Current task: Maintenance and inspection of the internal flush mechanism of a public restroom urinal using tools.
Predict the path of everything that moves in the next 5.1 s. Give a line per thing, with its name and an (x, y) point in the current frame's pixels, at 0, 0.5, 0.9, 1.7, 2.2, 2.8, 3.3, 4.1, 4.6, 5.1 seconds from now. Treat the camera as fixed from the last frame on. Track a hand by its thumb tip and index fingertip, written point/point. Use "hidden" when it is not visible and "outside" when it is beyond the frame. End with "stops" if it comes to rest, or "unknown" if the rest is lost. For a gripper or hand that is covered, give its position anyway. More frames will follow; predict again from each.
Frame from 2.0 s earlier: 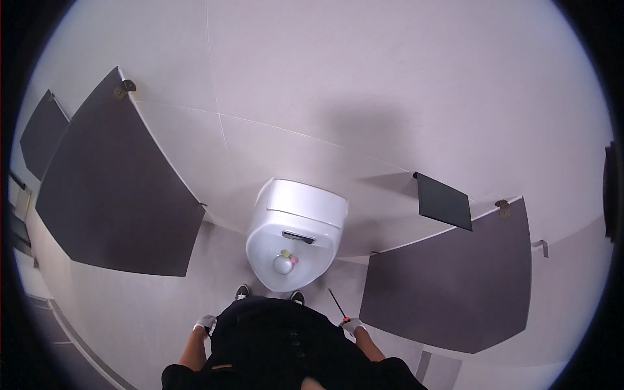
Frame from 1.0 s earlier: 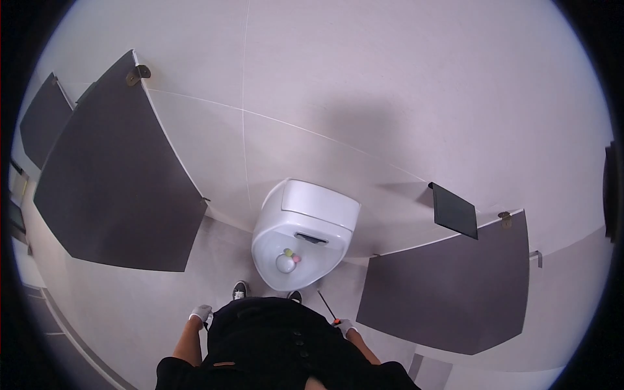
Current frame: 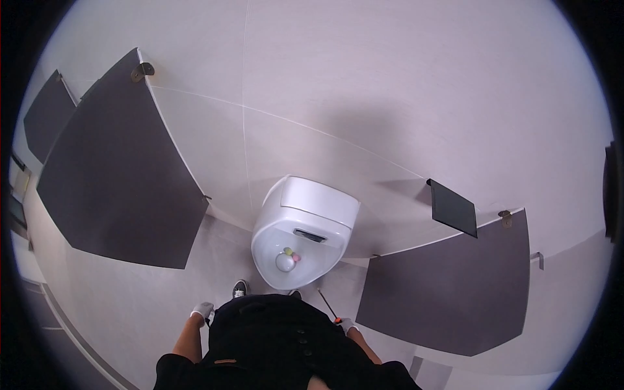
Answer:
orange and black screwdriver: (333, 315) (336, 316) (339, 312) (338, 323) (335, 335) (319, 354) (324, 366) (314, 370) (310, 373) outside
left hand: (211, 312)/(212, 314) (214, 309)/(216, 311) (222, 295)/(223, 297) (309, 281)/(327, 278) (240, 278)/(242, 281) (196, 292)/(199, 294) (210, 343)/(213, 342) (207, 359)/(208, 355) (195, 357)/(194, 355) (197, 356)/(199, 355)
right hand: (329, 329)/(329, 328) (331, 330)/(335, 330) (338, 328)/(342, 327) (329, 338)/(330, 337) (324, 349)/(327, 349) (309, 366)/(313, 366) (319, 380)/(322, 378) (308, 384)/(310, 382) (302, 388)/(304, 385) outside

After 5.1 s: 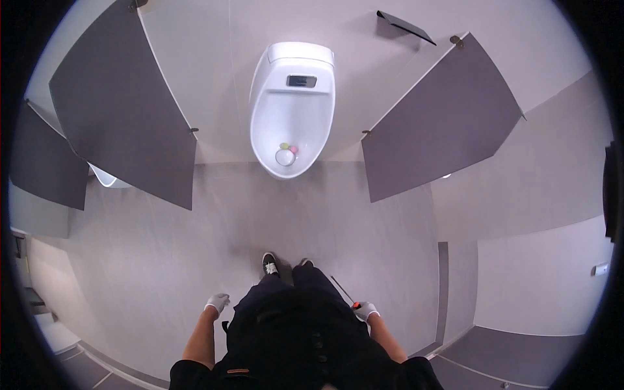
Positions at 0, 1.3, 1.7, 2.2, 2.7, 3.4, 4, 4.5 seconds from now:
orange and black screwdriver: (351, 299) (360, 318) (368, 307) (367, 319) (364, 326) (375, 329) (420, 312) (437, 286)
left hand: (227, 304)/(229, 303) (258, 364)/(259, 354) (285, 343)/(280, 335) unknown
right hand: (349, 315)/(353, 313) (356, 334)/(357, 333) (364, 329)/(366, 328) (361, 334)/(363, 332) (360, 340)/(360, 336) (370, 340)/(370, 340) (410, 320)/(410, 320) (435, 296)/(435, 299)

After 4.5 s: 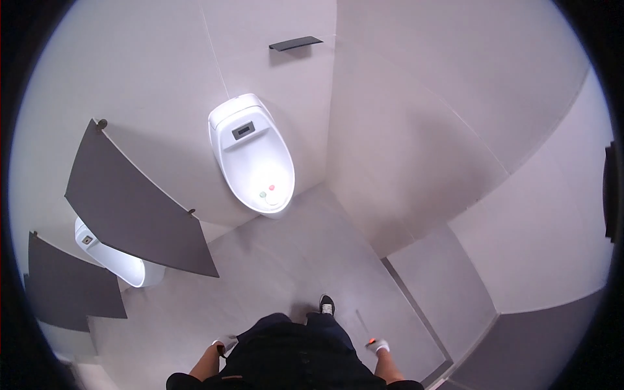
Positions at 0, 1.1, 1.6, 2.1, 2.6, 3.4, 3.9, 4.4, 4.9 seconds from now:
orange and black screwdriver: (369, 334) (345, 224) (367, 226) (357, 213) (359, 217) (348, 211) (353, 217) (337, 218) (312, 209)
left hand: (238, 343)/(239, 341) (269, 163)/(279, 156) (266, 149)/(274, 144) (264, 149)/(273, 145) (262, 247)/(264, 247) (263, 276)/(266, 277) (272, 309)/(274, 305) (287, 328)/(287, 325) (260, 326)/(262, 324)
right hand: (365, 350)/(370, 351) (345, 241)/(346, 240) (369, 243)/(370, 244) (361, 229)/(361, 228) (366, 232)/(366, 232) (357, 223)/(359, 222) (360, 229)/(362, 227) (346, 227)/(349, 224) (313, 220)/(317, 220)

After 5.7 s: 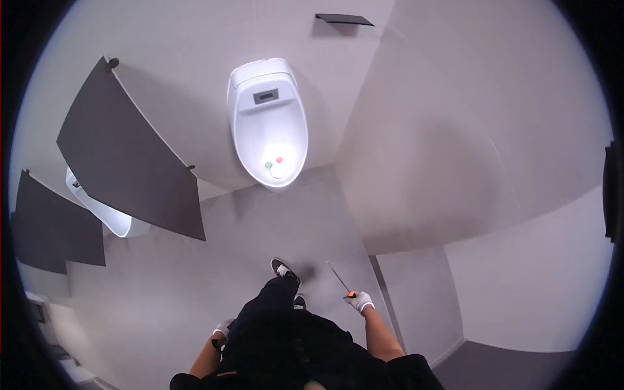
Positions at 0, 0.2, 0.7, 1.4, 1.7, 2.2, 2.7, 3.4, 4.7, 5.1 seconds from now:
orange and black screwdriver: (347, 289) (345, 321) (348, 324) (342, 324) (338, 318) (338, 318) (336, 318) (337, 318) (338, 320) (332, 315)
left hand: (233, 327)/(235, 325) (227, 341)/(228, 340) (219, 348)/(221, 346) (232, 350)/(232, 347) (229, 349)/(228, 345) (227, 350)/(229, 346) (227, 349)/(228, 345) (229, 350)/(231, 345) (230, 349)/(231, 347) (232, 352)/(233, 350)
right hand: (344, 304)/(348, 303) (338, 336)/(342, 337) (340, 341)/(343, 342) (340, 341)/(346, 338) (337, 336)/(343, 333) (336, 336)/(343, 333) (333, 335)/(340, 332) (337, 337)/(342, 334) (335, 338)/(342, 334) (334, 333)/(339, 329)

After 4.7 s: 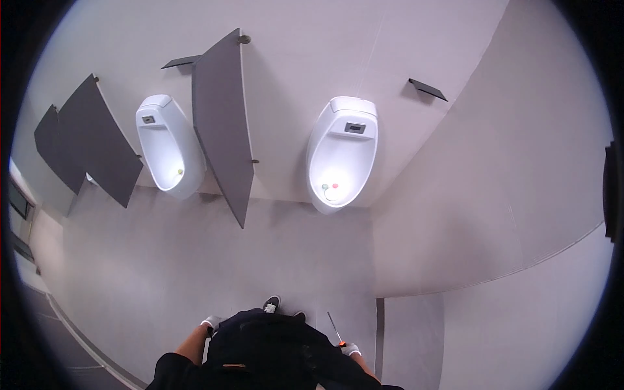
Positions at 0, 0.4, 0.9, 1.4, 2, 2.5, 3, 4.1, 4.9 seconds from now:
orange and black screwdriver: (339, 338) (335, 332) (343, 319) (345, 316) (379, 280) (393, 141) (377, 126) (387, 114) (386, 115)
left hand: (226, 333)/(227, 332) (221, 340)/(222, 339) (236, 330)/(237, 324) (233, 314)/(230, 314) (270, 234)/(271, 238) (318, 136)/(309, 133) (336, 125)/(320, 120) (336, 124)/(326, 113) (371, 125)/(367, 109)
right hand: (332, 354)/(337, 353) (332, 348)/(336, 347) (339, 335)/(341, 333) (332, 329)/(338, 332) (366, 287)/(369, 287) (381, 141)/(381, 138) (368, 129)/(369, 127) (370, 114)/(371, 114) (372, 115)/(371, 117)

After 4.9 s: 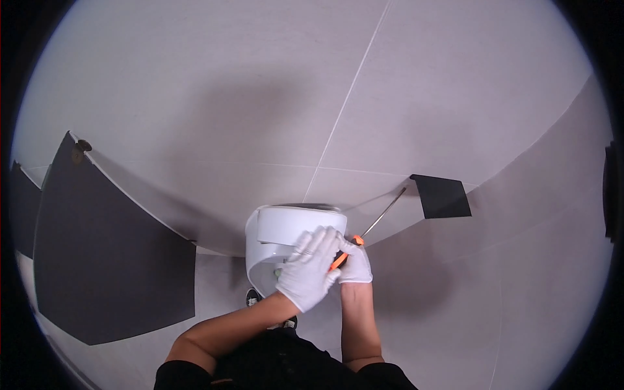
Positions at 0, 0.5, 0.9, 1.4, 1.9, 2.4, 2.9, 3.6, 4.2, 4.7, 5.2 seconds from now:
orange and black screwdriver: (365, 234) (365, 233) (369, 230) (498, 288) (525, 279) (497, 226) (454, 208) (431, 201) (490, 209) (320, 287) (211, 290)
white ceramic urinal lid: (300, 225) (304, 228) (304, 228) (431, 226) (504, 218) (486, 188) (470, 181) (459, 187) stops
left hand: (332, 272)/(329, 239) (263, 238)/(257, 222) (268, 245)/(261, 224) (268, 276)/(270, 261) (226, 297)/(230, 292) (223, 303)/(228, 300) (220, 306)/(224, 302) (225, 307)/(228, 303) (225, 300)/(230, 298) (246, 311)/(251, 289) (202, 284)/(236, 289)
right hand: (338, 237)/(337, 235) (337, 240)/(339, 237) (337, 245)/(338, 227) (476, 289)/(478, 270) (503, 254)/(520, 240) (476, 216)/(502, 204) (450, 209)/(472, 193) (437, 214)/(447, 186) (471, 211)/(487, 192) (329, 290)/(333, 282) (322, 244)/(321, 238)

